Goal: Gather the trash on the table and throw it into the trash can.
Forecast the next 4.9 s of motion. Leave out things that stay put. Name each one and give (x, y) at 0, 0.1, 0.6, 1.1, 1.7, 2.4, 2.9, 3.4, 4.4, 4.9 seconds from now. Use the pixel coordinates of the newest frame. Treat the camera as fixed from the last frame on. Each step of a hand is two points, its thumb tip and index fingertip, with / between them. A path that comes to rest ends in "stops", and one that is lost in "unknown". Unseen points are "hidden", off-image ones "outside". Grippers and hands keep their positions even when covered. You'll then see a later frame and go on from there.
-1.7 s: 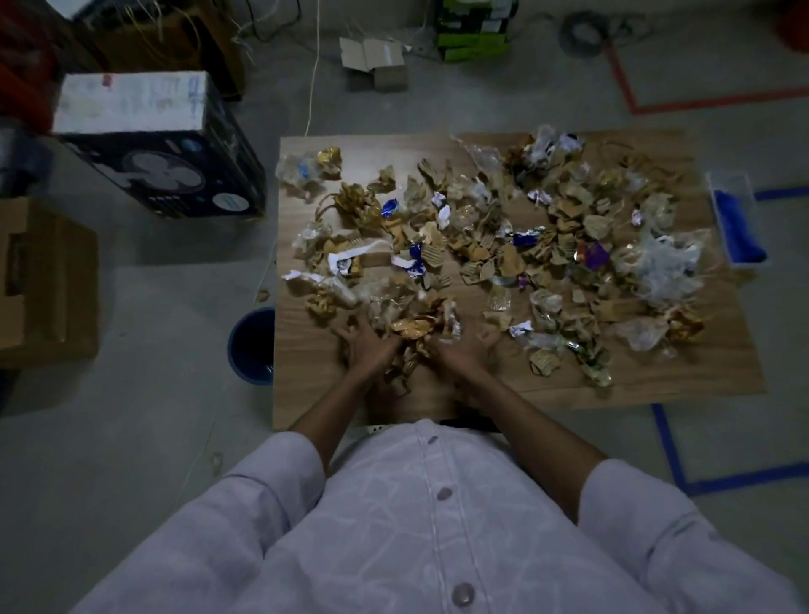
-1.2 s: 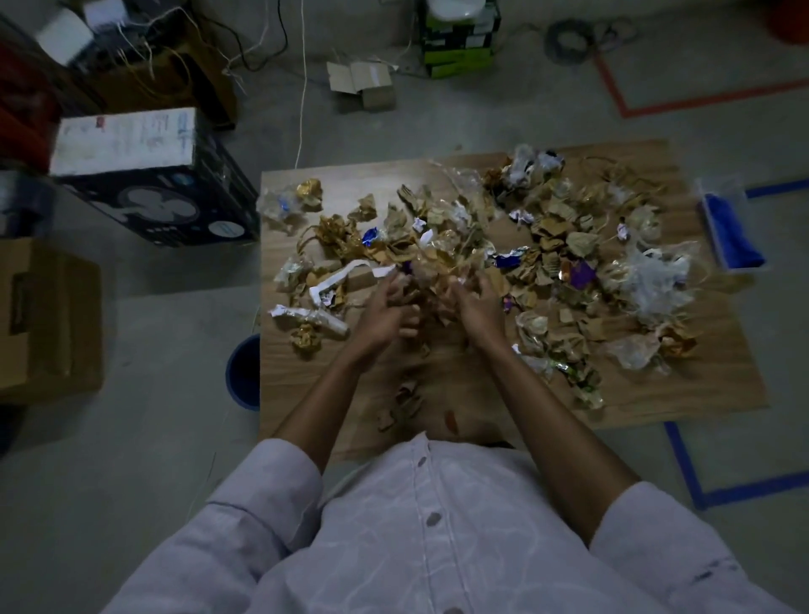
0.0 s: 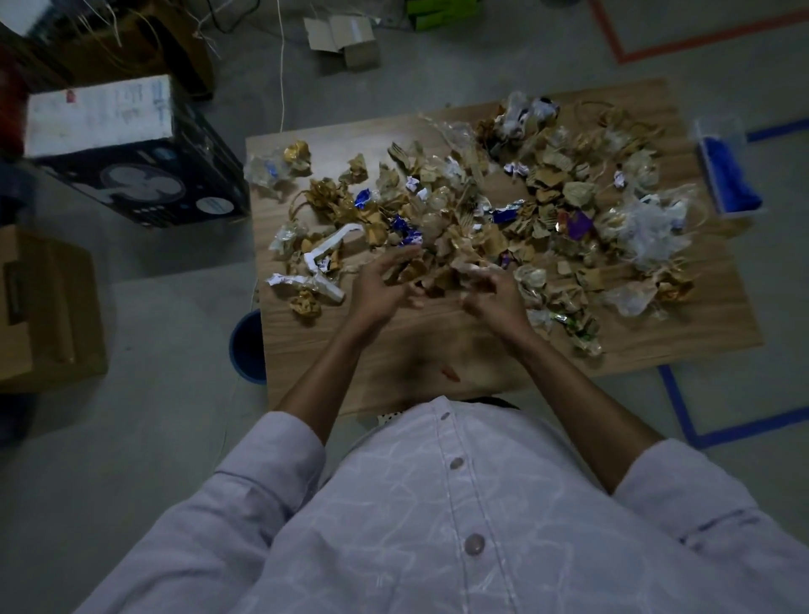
pile of paper scraps and wrappers: (474, 228) (476, 228) (476, 228) (469, 224) (476, 220) (474, 209) (481, 201) (489, 194) (473, 189) (480, 191)
left hand: (412, 297)/(418, 254) (415, 324)/(420, 302) (403, 346)/(406, 339) (358, 290)/(284, 268) (419, 265)/(399, 243) (332, 215)/(289, 191) (349, 210)/(340, 207) (403, 192)/(405, 184) (272, 179)/(242, 167) (312, 192)/(291, 179)
right hand: (463, 298)/(467, 277) (456, 343)/(460, 325) (448, 331)/(449, 326) (417, 314)/(420, 301) (448, 310)/(445, 306) (365, 243)/(366, 217) (357, 224)/(355, 209) (415, 204)/(423, 184) (277, 188)/(265, 167) (307, 207)/(298, 180)

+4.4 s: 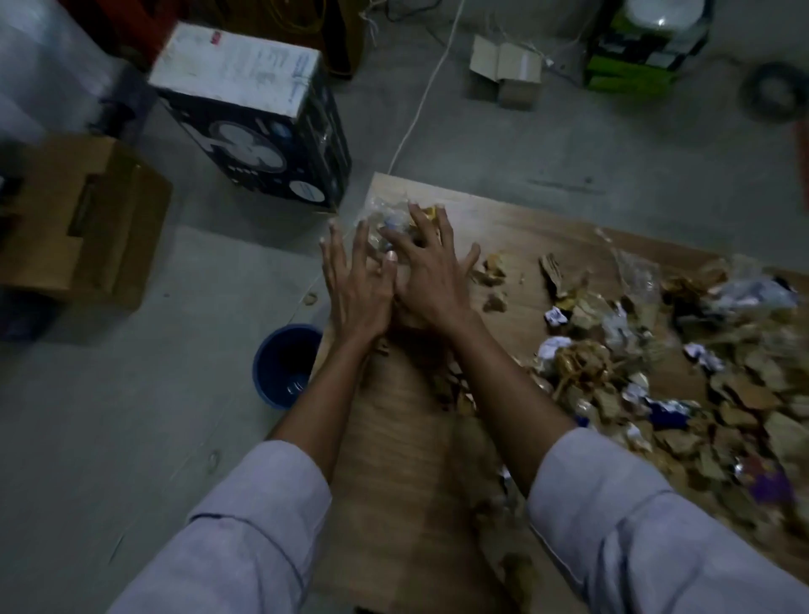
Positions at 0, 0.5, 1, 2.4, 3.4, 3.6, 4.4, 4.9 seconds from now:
pile of paper scraps and wrappers: (657, 392) (660, 393) (702, 452) (697, 451) (657, 399) (653, 396) (721, 427) (688, 378)
left hand: (389, 254)/(358, 220) (430, 286)/(409, 251) (521, 429)/(474, 365) (615, 605)/(482, 475) outside/(712, 603) outside/(719, 561) outside outside
right hand: (389, 263)/(385, 229) (413, 295)/(416, 253) (531, 425)/(568, 354) (638, 582)/(712, 512) outside outside outside/(750, 577) outside

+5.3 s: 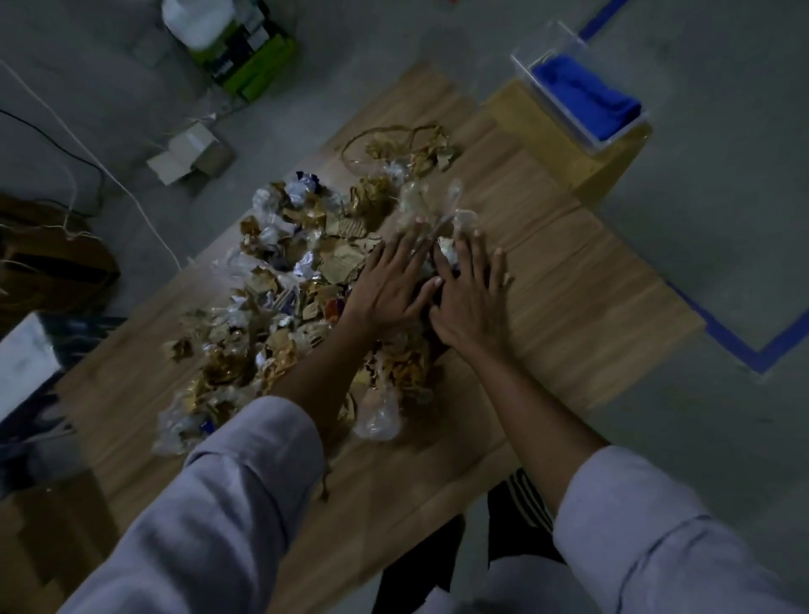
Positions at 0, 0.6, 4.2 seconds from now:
pile of paper scraps and wrappers: (316, 291) (263, 346) (225, 413)
left hand: (438, 277)/(430, 235) (325, 306)/(335, 280) (140, 365)/(130, 351)
right hand: (427, 298)/(441, 242) (333, 313)/(341, 285) (181, 346)/(170, 321)

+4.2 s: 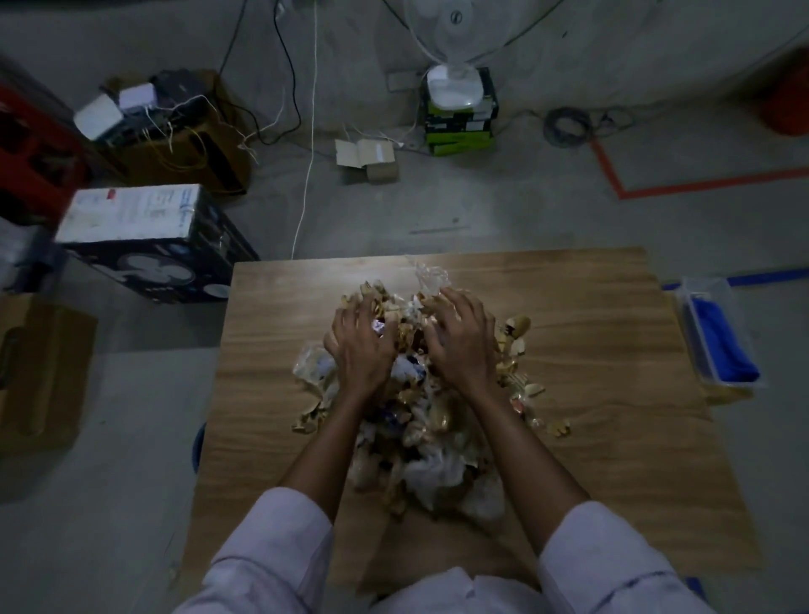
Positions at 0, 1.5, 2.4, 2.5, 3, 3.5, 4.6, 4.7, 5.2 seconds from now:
pile of paper scraps and wrappers: (417, 386) (416, 404) (420, 410) (417, 413) (423, 417) (435, 408) (440, 407) (439, 413) (427, 422)
left hand: (394, 316)/(371, 296) (404, 402)/(387, 375) (350, 396)/(327, 370) (342, 388)/(325, 380) (440, 427)/(412, 367) (459, 410)/(408, 345) (460, 406)/(445, 363) (455, 417)/(438, 367) (417, 489)/(390, 448)
right hand: (430, 323)/(430, 302) (414, 418)/(407, 375) (382, 416)/(384, 390) (394, 412)/(394, 391) (468, 393)/(470, 378) (512, 381)/(516, 366) (461, 387)/(462, 358) (479, 403)/(480, 372) (486, 466)/(493, 430)

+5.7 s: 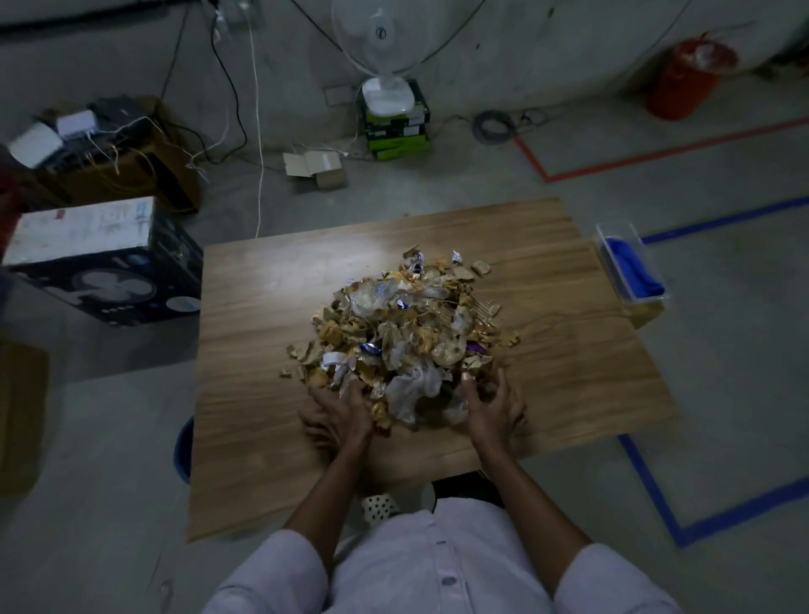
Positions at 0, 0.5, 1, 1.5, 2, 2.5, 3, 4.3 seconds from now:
pile of paper scraps and wrappers: (402, 335) (401, 323) (400, 318) (400, 312) stops
bunch of crumpled plastic and paper: (420, 390) (406, 376) (392, 362) (398, 363) (405, 345) (412, 336) (450, 339) (427, 342)
left hand: (354, 379)/(314, 387) (389, 363)/(370, 367) (401, 358)/(388, 367) (386, 359)/(373, 352) (389, 333)/(398, 313) (341, 304)/(383, 310) (373, 330)/(399, 335) (398, 321)/(413, 310)
right hand: (464, 378)/(497, 371) (406, 361)/(450, 364) (396, 387)/(397, 383) (398, 367)/(413, 347) (385, 340)/(399, 326) (389, 328)/(399, 324) (445, 312)/(425, 305) (433, 317)/(418, 324)

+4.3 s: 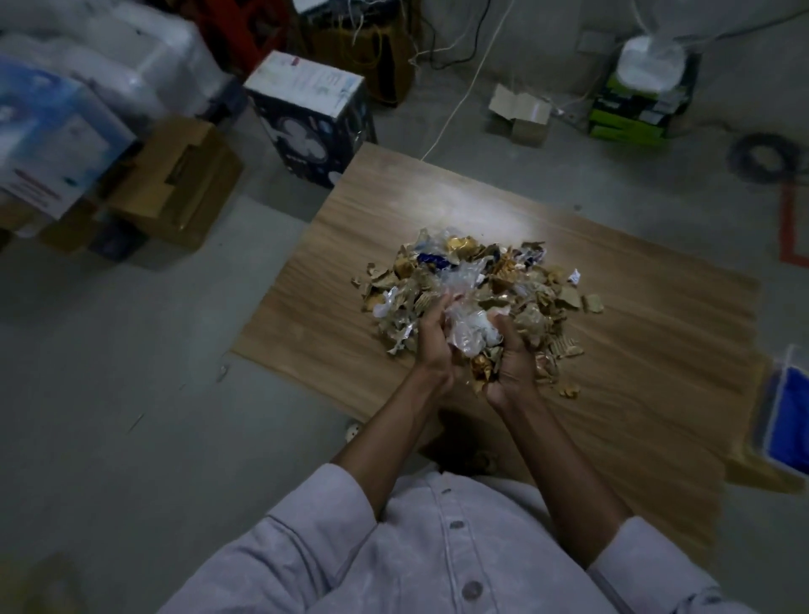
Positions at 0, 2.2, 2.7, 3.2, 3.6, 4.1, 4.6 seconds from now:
bunch of crumpled plastic and paper: (474, 335) (295, 300) (308, 310) (308, 310) hidden hidden hidden
left hand: (451, 299)/(472, 299) (262, 266)/(270, 271) (279, 274)/(286, 293) (251, 261)/(262, 270) (220, 248)/(239, 240) (372, 422)/(386, 393) (440, 436)/(457, 421)

